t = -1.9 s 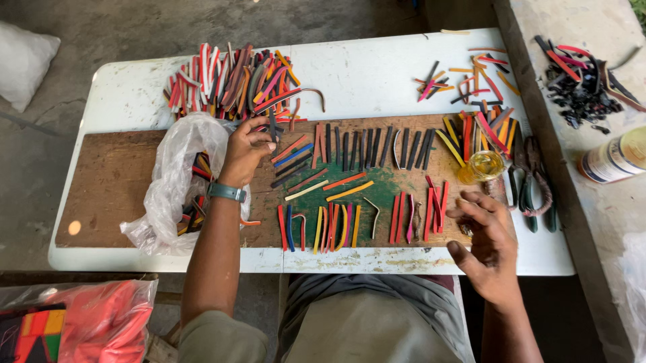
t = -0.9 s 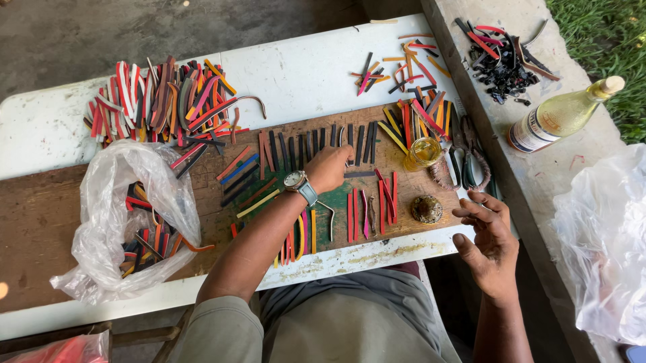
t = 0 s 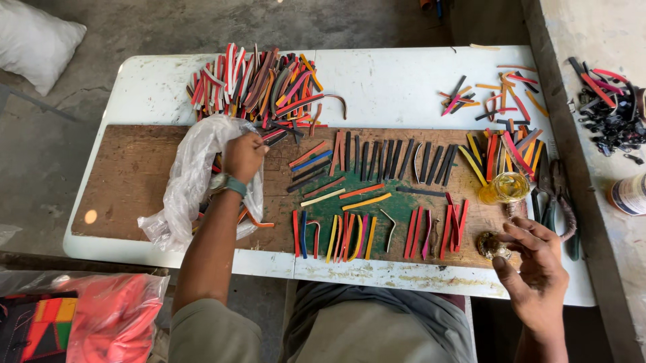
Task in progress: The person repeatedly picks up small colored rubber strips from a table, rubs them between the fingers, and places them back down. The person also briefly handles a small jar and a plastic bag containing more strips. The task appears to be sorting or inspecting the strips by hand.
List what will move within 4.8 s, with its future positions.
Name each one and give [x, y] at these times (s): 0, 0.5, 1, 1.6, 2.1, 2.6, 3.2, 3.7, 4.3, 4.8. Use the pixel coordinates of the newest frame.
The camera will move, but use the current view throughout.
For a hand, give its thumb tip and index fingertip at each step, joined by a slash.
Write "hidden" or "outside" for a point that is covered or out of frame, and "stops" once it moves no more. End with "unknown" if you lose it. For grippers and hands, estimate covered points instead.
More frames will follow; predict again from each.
black rubber strip: hidden [289, 136] [421, 209] [427, 219] [419, 212] [420, 203] [427, 204] [447, 215] [447, 205] [450, 211]
left hand: [264, 150]/[260, 144] [299, 142]/[297, 132] [412, 209]/[422, 186] [419, 220]/[430, 194] [412, 211]/[421, 188] [406, 219]/[418, 187] [414, 220]/[425, 186] [432, 229]/[447, 191] [434, 219]/[447, 182] [438, 230]/[450, 190]
right hand: [496, 257]/[510, 227] [482, 252]/[493, 222] [447, 245]/[452, 202] [450, 236]/[462, 192] [479, 234]/[482, 217] [504, 207]/[491, 184] [512, 235]/[506, 205] [471, 274]/[465, 227] [459, 279]/[449, 252] [453, 248]/[461, 212]

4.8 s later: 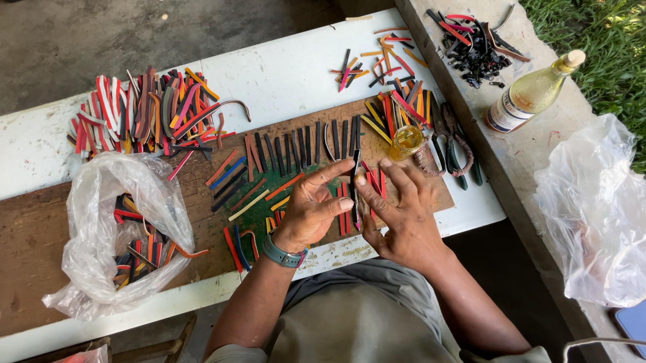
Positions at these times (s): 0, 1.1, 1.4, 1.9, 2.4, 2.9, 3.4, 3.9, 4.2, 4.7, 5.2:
black rubber strip: [354, 186] [313, 172] [332, 173] [320, 167] [305, 159] [325, 169] [326, 165] [348, 198] [348, 201] [347, 195] [344, 175]
left hand: [349, 206]/[349, 165] [305, 180]/[307, 159] [329, 174]/[337, 171] [330, 166]/[333, 157] [292, 169]/[287, 151] [324, 182]/[319, 163] [328, 174]/[322, 155] [335, 200]/[333, 187] [348, 218]/[348, 194] [354, 219]/[357, 198] [335, 180]/[327, 165]
right hand: [368, 218]/[360, 183] [424, 228]/[429, 204] [420, 226]/[425, 202] [425, 223]/[431, 199] [425, 219]/[430, 197] [372, 191]/[384, 139] [334, 188]/[340, 136] [364, 175]/[377, 134] [370, 223]/[378, 174] [357, 230]/[382, 182] [357, 232]/[379, 184]

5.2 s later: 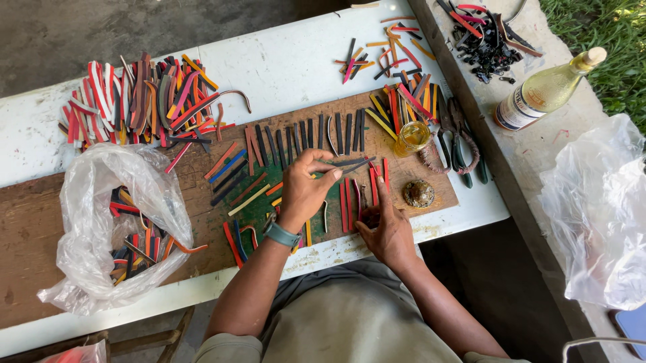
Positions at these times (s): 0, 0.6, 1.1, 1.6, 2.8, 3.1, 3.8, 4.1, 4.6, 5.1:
black rubber strip with pale edge: hidden hidden hidden hidden [331, 174] [344, 167] [341, 192] [336, 196] [335, 195] [340, 188]
left hand: [337, 173]/[329, 157] [323, 175]/[315, 164] [270, 176]/[266, 164] [197, 144]/[201, 138] [326, 171]/[324, 150] [339, 179]/[335, 157] [336, 188]/[339, 159] [334, 186]/[339, 159] [332, 187]/[333, 167] [336, 190]/[336, 163]
right hand: [359, 226]/[382, 177] [360, 227]/[375, 184] [361, 229]/[379, 188] [377, 222]/[393, 179] [387, 219]/[366, 158] [372, 217]/[362, 154] [357, 201]/[358, 150] [350, 215]/[344, 174] [411, 169]/[412, 148] [422, 151]/[416, 140]

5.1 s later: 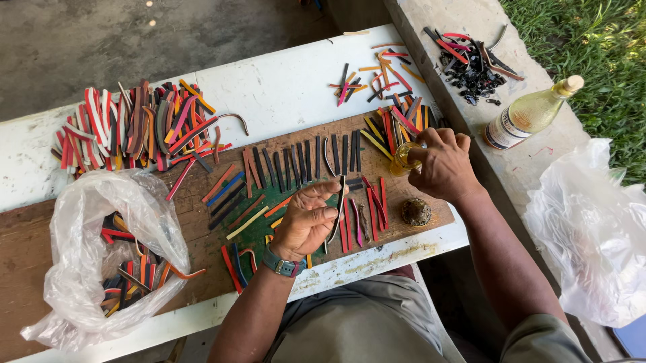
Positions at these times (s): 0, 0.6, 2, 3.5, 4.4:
black rubber strip with pale edge: [337, 210] [343, 207] [356, 203] [350, 184] [359, 204]
left hand: [332, 212]/[332, 185] [335, 212]/[339, 181] [343, 207]/[348, 184] [345, 206]/[337, 159] [347, 232]/[348, 178]
right hand: [416, 172]/[409, 161] [412, 172]/[416, 154] [378, 266]/[358, 227] [370, 265]/[361, 222] [371, 228]/[364, 193]

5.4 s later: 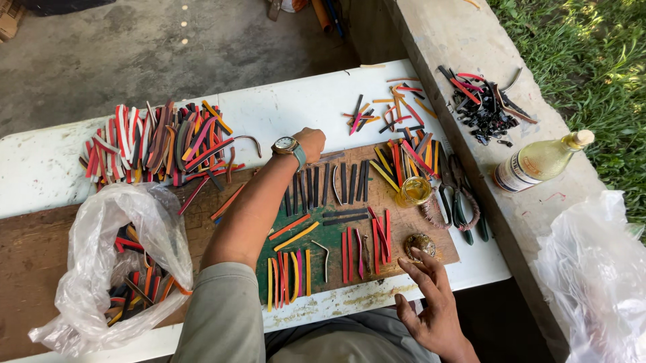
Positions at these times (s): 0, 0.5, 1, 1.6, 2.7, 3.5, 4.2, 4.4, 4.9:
small glass jar of yellow liquid: [414, 193] [414, 193] [414, 193] [414, 193] [412, 324] [376, 327] [348, 310] [352, 329] [352, 287]
round crusty jar lid: [419, 246] [419, 246] [419, 246] [434, 192] [425, 317] [378, 295] [354, 285] [360, 306] [359, 266]
left hand: [311, 155]/[312, 154] [308, 156]/[305, 152] [214, 160]/[216, 155] [292, 269]/[292, 258] outside/[414, 344] outside/[353, 271] [361, 341]/[342, 282] outside/[353, 295] [370, 319]/[341, 262]
right hand: [398, 298]/[401, 262] [407, 285]/[413, 255] [428, 280]/[444, 243] [427, 210]/[439, 178] [418, 351]/[412, 303] [400, 345]/[375, 289] [357, 325]/[362, 301] [346, 350]/[351, 323] [371, 299]/[387, 278]

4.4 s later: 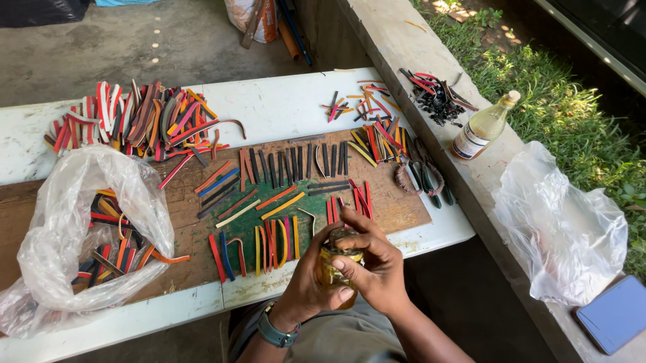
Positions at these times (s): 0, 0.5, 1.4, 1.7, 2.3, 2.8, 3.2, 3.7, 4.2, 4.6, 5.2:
small glass jar of yellow liquid: [335, 268] [334, 236] [285, 110] stops
round crusty jar lid: [343, 242] [339, 213] [284, 95] stops
left hand: [346, 285]/[338, 222] [353, 241]/[329, 188] [307, 126]/[286, 102] [326, 164]/[309, 131] [320, 167]/[301, 139] [249, 153]/[241, 102] [284, 150]/[261, 121] [299, 183]/[318, 147] [281, 171]/[266, 137] [306, 166]/[284, 136] [288, 195]/[302, 153]
right hand: [335, 262]/[338, 240] [352, 236]/[364, 218] [420, 203]/[418, 172] [349, 225]/[328, 179] [320, 215]/[306, 182] [317, 232]/[303, 188] [294, 243]/[296, 190] [324, 204]/[320, 201] [301, 217]/[287, 167] [319, 232]/[305, 196] [319, 252]/[310, 197]

